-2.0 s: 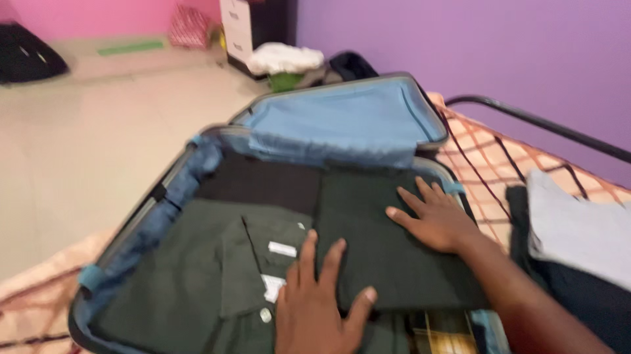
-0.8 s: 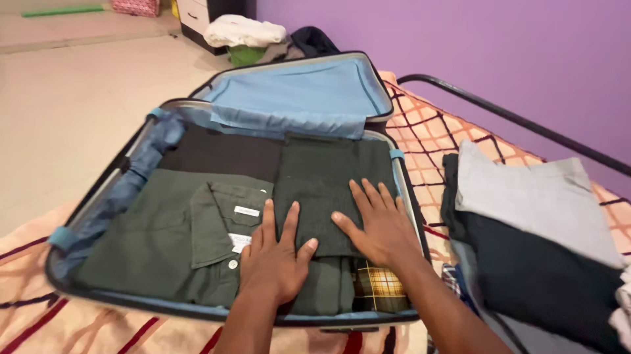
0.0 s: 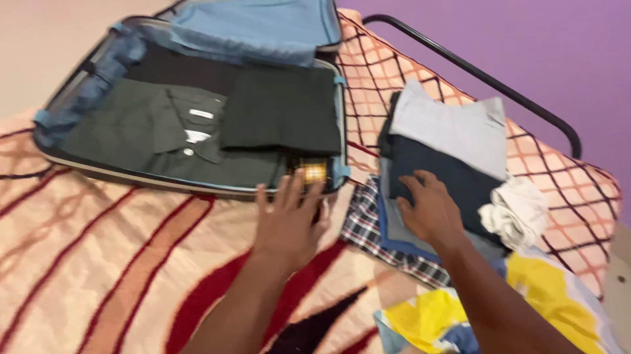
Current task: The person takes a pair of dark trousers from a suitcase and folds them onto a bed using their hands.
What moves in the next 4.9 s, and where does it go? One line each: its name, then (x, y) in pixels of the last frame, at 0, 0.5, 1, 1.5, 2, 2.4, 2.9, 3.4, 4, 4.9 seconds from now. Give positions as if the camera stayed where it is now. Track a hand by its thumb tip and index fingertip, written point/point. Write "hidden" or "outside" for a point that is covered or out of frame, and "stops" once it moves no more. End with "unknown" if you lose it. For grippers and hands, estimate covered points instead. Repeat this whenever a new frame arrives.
dark navy trousers: (444, 179) (444, 179) (439, 183) (420, 237) hidden hidden hidden hidden hidden hidden
left hand: (327, 219)/(319, 176) (410, 199)/(390, 178) (410, 209)/(403, 205) (278, 158)/(264, 157) unknown
right hand: (401, 200)/(403, 177) (425, 215)/(432, 191) (430, 222)/(438, 210) (338, 214)/(348, 209) unknown

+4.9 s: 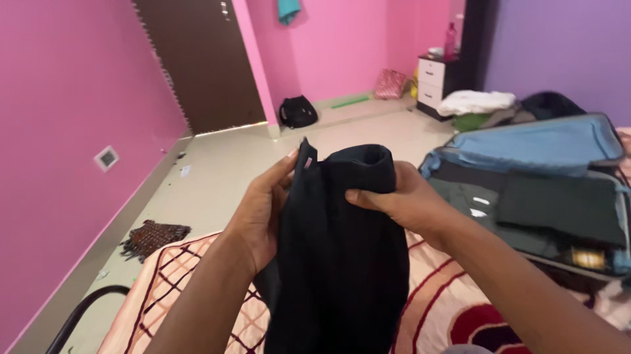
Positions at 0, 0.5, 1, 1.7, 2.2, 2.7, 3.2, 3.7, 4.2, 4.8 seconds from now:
dark navy trousers: (337, 256) (319, 252) (271, 236) (255, 235) (267, 248) (279, 241) (277, 261) (290, 262) (262, 234) (257, 87)
left hand: (292, 152)/(322, 169) (273, 156)/(282, 165) (212, 154)/(223, 162) (234, 159)/(242, 169) (239, 129)/(243, 133) (255, 161)/(250, 156) (258, 185)/(262, 176) (260, 189)/(249, 180) (168, 131)/(142, 111) (114, 27)/outside
right hand: (350, 200)/(348, 183) (355, 189)/(336, 191) (345, 226)/(381, 243) (329, 237)/(295, 235) (284, 199)/(283, 177) (292, 162)/(287, 150) (280, 203)/(288, 192) (297, 206)/(307, 184) (364, 210)/(373, 179) outside

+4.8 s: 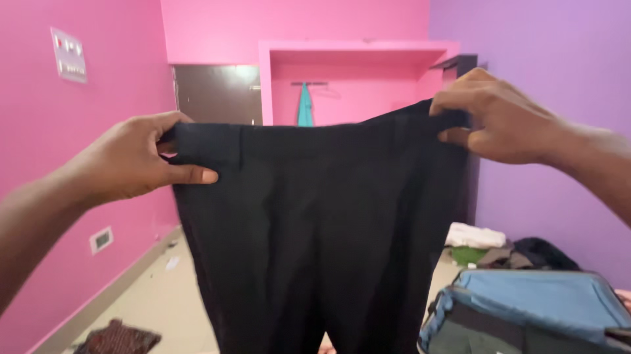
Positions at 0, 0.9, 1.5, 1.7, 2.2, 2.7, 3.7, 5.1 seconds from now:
dark navy trousers: (320, 231) (314, 224) (315, 243) (321, 241) (360, 204) (412, 111) (406, 110) (377, 240)
left hand: (217, 172)/(196, 134) (250, 161)/(236, 154) (321, 142)/(323, 157) (307, 134)/(324, 132) (344, 117)/(284, 86) (341, 3)/(335, 18) (353, 68)/(360, 64) (239, 325)/(238, 318)
right hand: (445, 142)/(439, 111) (373, 148)/(373, 144) (322, 175)/(316, 141) (318, 168)/(331, 138) (322, 72)/(359, 44) outside outside (352, 124)/(380, 100)

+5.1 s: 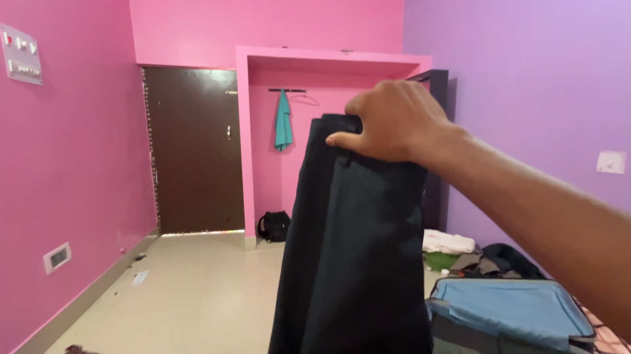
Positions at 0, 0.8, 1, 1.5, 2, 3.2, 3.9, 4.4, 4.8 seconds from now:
dark navy trousers: (357, 256) outside outside outside outside outside outside outside outside
left hand: (214, 346)/(213, 338) outside outside outside outside outside outside outside outside
right hand: (333, 142)/(361, 117) (406, 328)/(425, 321) outside outside outside outside outside outside outside

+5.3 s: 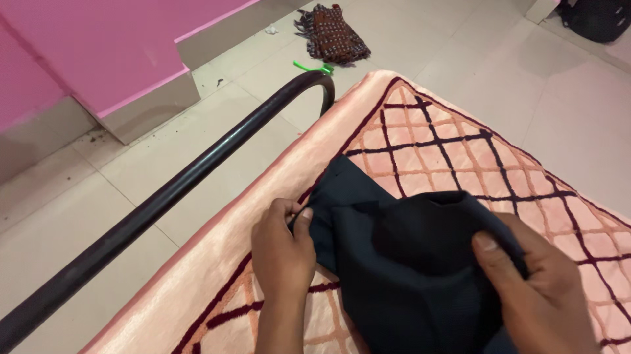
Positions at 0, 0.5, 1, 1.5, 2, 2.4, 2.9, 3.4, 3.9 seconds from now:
dark navy trousers: (419, 270) (480, 266) (414, 289) (480, 338) outside (550, 353) (420, 276) (418, 275) (435, 286)
left hand: (306, 209)/(299, 211) (302, 231)/(288, 234) (302, 197)/(307, 216) (316, 231)/(324, 208) (322, 231)/(329, 225) (329, 235)/(312, 216) (306, 213)/(310, 203) (310, 177)/(308, 174) (314, 179)/(307, 183)
right hand: (479, 241)/(473, 231) (575, 194)/(525, 169) (405, 196)/(407, 166) outside outside (429, 298)/(444, 260) (451, 254)/(459, 243) (461, 252)/(466, 241) (453, 246)/(461, 226)

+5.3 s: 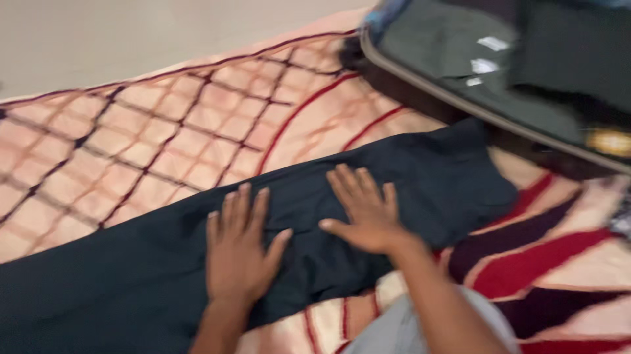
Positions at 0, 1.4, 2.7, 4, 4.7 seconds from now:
dark navy trousers: (202, 256) (202, 256) (165, 251) (190, 234) (179, 246)
left hand: (288, 232)/(261, 188) (203, 282)/(206, 238) (35, 307)/(43, 290) (77, 299)/(63, 275) (19, 313)/outside
right hand: (325, 227)/(334, 173) (334, 249)/(319, 215) (261, 257)/(256, 249) (271, 272)/(267, 261) (268, 283)/(264, 272)

